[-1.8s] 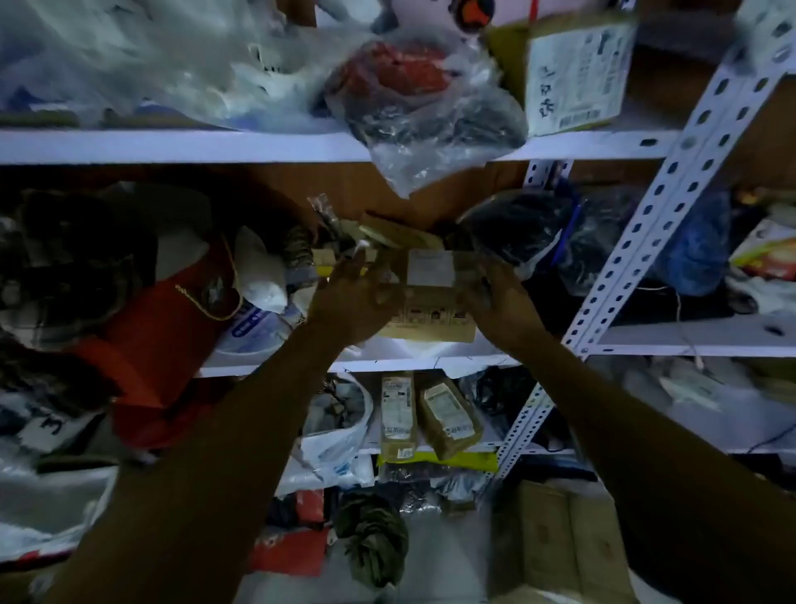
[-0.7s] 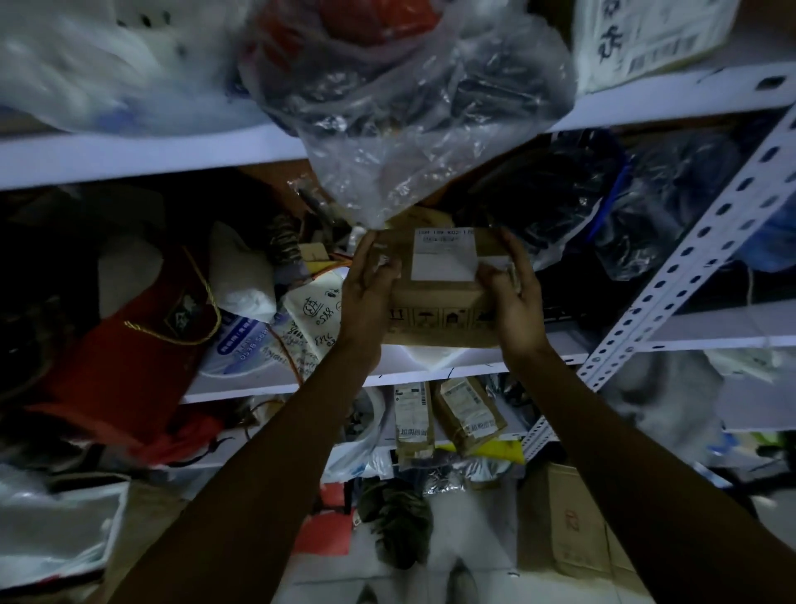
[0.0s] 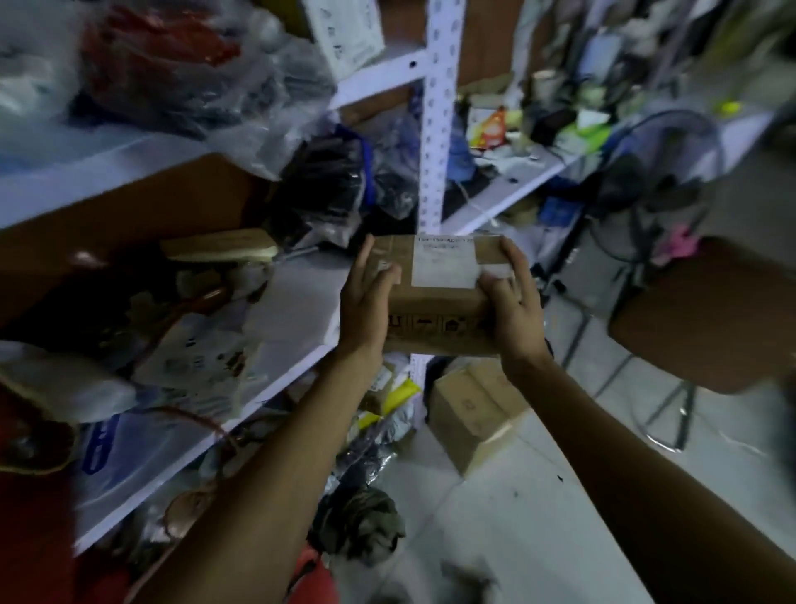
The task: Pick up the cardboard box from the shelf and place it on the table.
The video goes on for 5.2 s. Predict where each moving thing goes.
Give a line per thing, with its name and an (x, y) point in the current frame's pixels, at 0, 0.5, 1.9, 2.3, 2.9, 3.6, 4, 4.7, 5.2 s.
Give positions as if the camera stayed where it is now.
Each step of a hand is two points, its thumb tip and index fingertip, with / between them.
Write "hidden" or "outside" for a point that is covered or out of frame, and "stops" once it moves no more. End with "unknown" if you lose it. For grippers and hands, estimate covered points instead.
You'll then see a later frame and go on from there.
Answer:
wide cardboard box with white label and printed handling symbols: (442, 291) outside outside hidden hidden hidden hidden hidden outside
left hand: (395, 268)/(374, 235) outside outside unknown
right hand: (485, 273)/(497, 235) outside unknown

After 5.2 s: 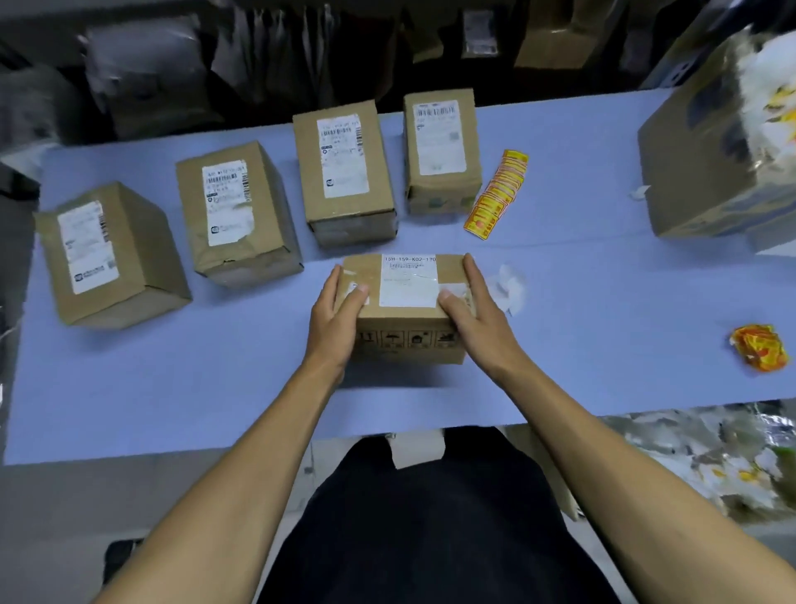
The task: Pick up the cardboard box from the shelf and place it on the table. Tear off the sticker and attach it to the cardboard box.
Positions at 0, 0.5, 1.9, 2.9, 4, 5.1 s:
yellow and red fragile sticker: (481, 224) (481, 224) (481, 224) (459, 217) (416, 238) (419, 233)
left hand: (364, 285)/(341, 263) (370, 291)/(344, 265) (437, 281)/(420, 247) (433, 264)/(413, 232) (414, 243)/(421, 231) (417, 245)/(415, 225)
right hand: (445, 289)/(467, 254) (442, 292)/(461, 246) (477, 236)/(483, 209) (478, 210)/(469, 218) (470, 239)/(462, 233) (472, 283)/(462, 261)

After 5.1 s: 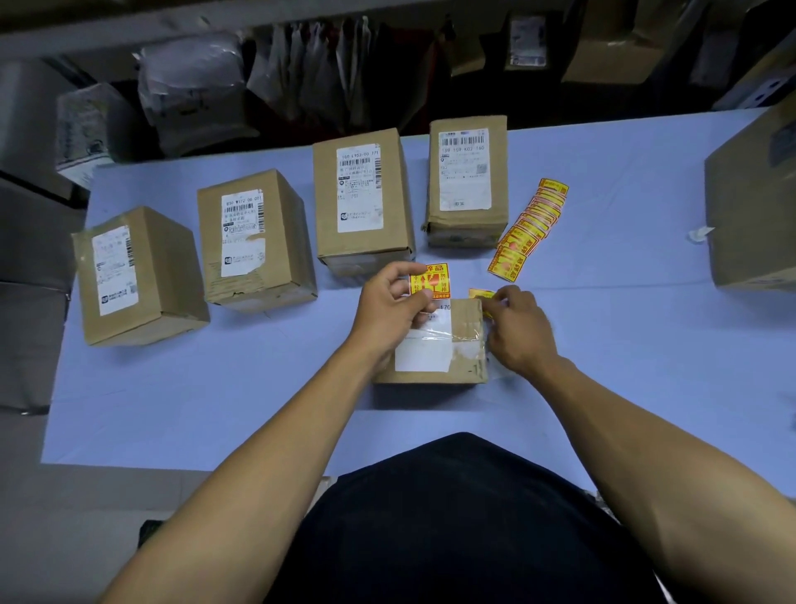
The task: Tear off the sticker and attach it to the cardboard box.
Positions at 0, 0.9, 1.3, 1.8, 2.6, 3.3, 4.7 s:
yellow and red fragile sticker: (430, 281) (424, 309) (404, 321) (408, 315) (435, 284) hidden hidden
yellow and red fragile sticker: (481, 295) hidden hidden hidden hidden (487, 341) (487, 341)
left hand: (427, 293)/(425, 272) (429, 294)/(430, 295) (428, 310)/(423, 306) (425, 307)/(422, 277) (425, 288)/(436, 274) (420, 292)/(431, 277) (427, 300)/(436, 284)
right hand: (491, 328)/(483, 302) (437, 301)/(436, 313) (432, 311)/(429, 325) (426, 305)/(423, 324) (440, 283)/(432, 290) (440, 285)/(435, 298) (451, 296)/(442, 311)

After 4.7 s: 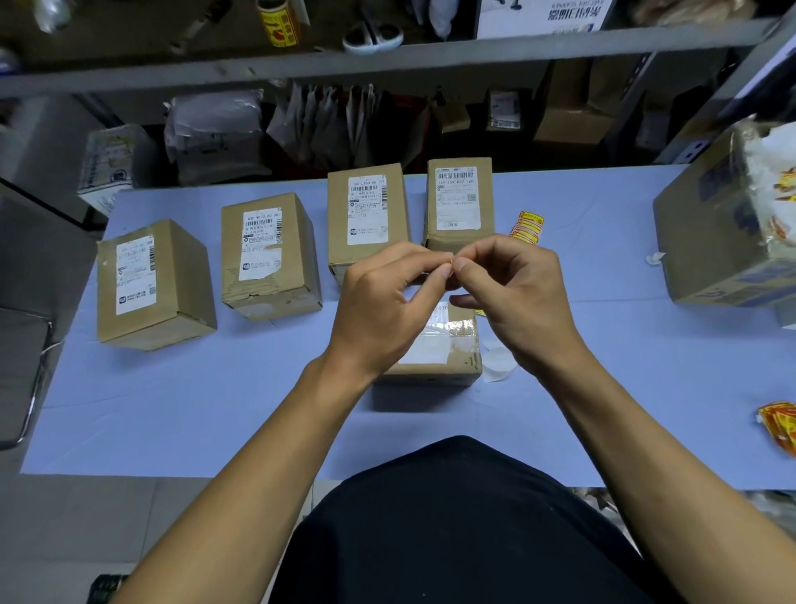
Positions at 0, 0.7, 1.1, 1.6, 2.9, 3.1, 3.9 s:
yellow and red fragile sticker: hidden hidden (453, 281) (451, 263) (443, 314) (452, 321) (461, 330)
left hand: (439, 265)/(446, 253) (440, 260)/(450, 255) (443, 260)/(452, 258) (436, 262)/(447, 270) (416, 306)/(427, 315) (425, 299)/(435, 307) (446, 328)/(446, 339)
right hand: (458, 262)/(452, 270) (457, 257)/(452, 267) (456, 259)/(455, 267) (461, 265)/(463, 277) (463, 335)/(463, 314) (465, 319)/(465, 321) (481, 332)/(479, 340)

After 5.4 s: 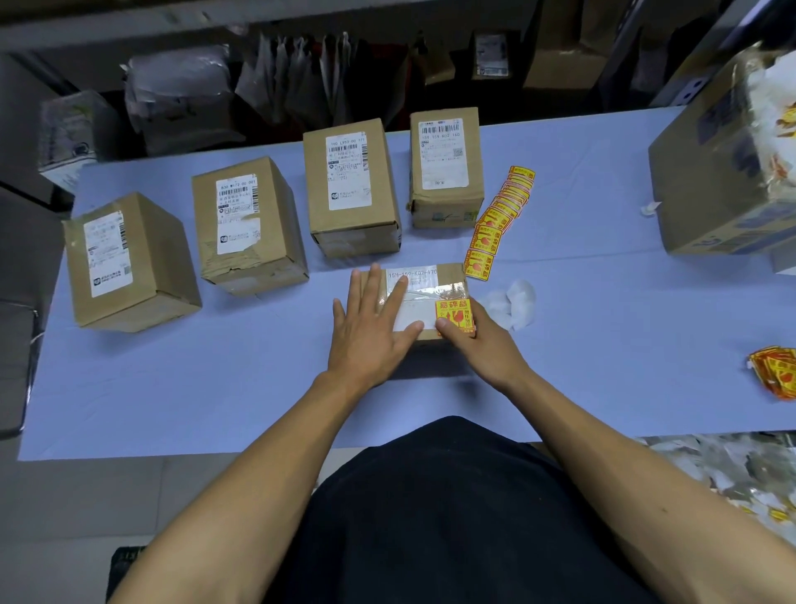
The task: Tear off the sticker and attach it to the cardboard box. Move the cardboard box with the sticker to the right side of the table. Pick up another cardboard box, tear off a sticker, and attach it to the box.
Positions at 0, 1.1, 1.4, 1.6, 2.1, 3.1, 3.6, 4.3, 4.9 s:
wide cardboard box with white label and printed handling symbols: (412, 304) (593, 224) (635, 210) (628, 206) (618, 210) (605, 221) stops
small narrow cardboard box with shipping label: (445, 164) (445, 164) (445, 164) (445, 164) (445, 164) (445, 164) (443, 168) (441, 264) (406, 332)
yellow and red fragile sticker: (454, 315) (617, 255) (654, 240) (650, 234) (654, 230) stops
left hand: (416, 320)/(398, 276) (534, 207)/(529, 202) (582, 194)/(576, 193) (581, 192)/(571, 191) (571, 183)/(545, 173) (444, 125)/(414, 96) (438, 127)/(433, 131) (430, 219)/(425, 217) (392, 291)/(388, 289)
right hand: (437, 317)/(445, 296) (616, 224)/(609, 215) (657, 209)/(650, 203) (653, 203)/(646, 199) (657, 198)/(674, 183) (463, 135)/(487, 114) (460, 135)/(471, 128) (459, 231)/(458, 211) (411, 304)/(428, 280)

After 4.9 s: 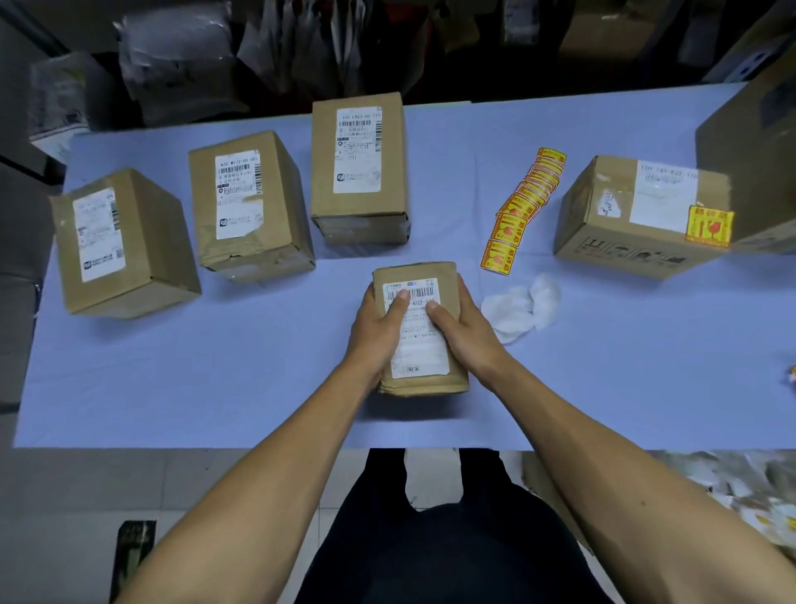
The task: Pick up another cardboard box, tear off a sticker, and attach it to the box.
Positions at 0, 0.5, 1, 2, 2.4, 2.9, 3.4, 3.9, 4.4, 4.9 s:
yellow and red fragile sticker: (499, 258) (499, 258) (489, 276) (431, 294) (406, 293) (386, 288) (393, 278) (419, 277) (429, 306) (409, 309)
left hand: (407, 288)/(402, 284) (438, 297)/(427, 255) (437, 297)/(425, 258) (420, 294)/(435, 283) (417, 299)/(409, 287) (400, 288)/(390, 271) (404, 276)/(401, 258) (409, 284)/(405, 266) (410, 294)/(420, 304) (380, 297)/(390, 305)
right hand: (427, 302)/(445, 275) (496, 272)/(499, 256) (485, 290)/(499, 276) (430, 316)/(426, 281) (422, 313)/(418, 320) (421, 308)/(407, 311) (418, 301)/(410, 305) (416, 296)/(411, 306) (449, 311)/(441, 320) (503, 336)/(493, 338)

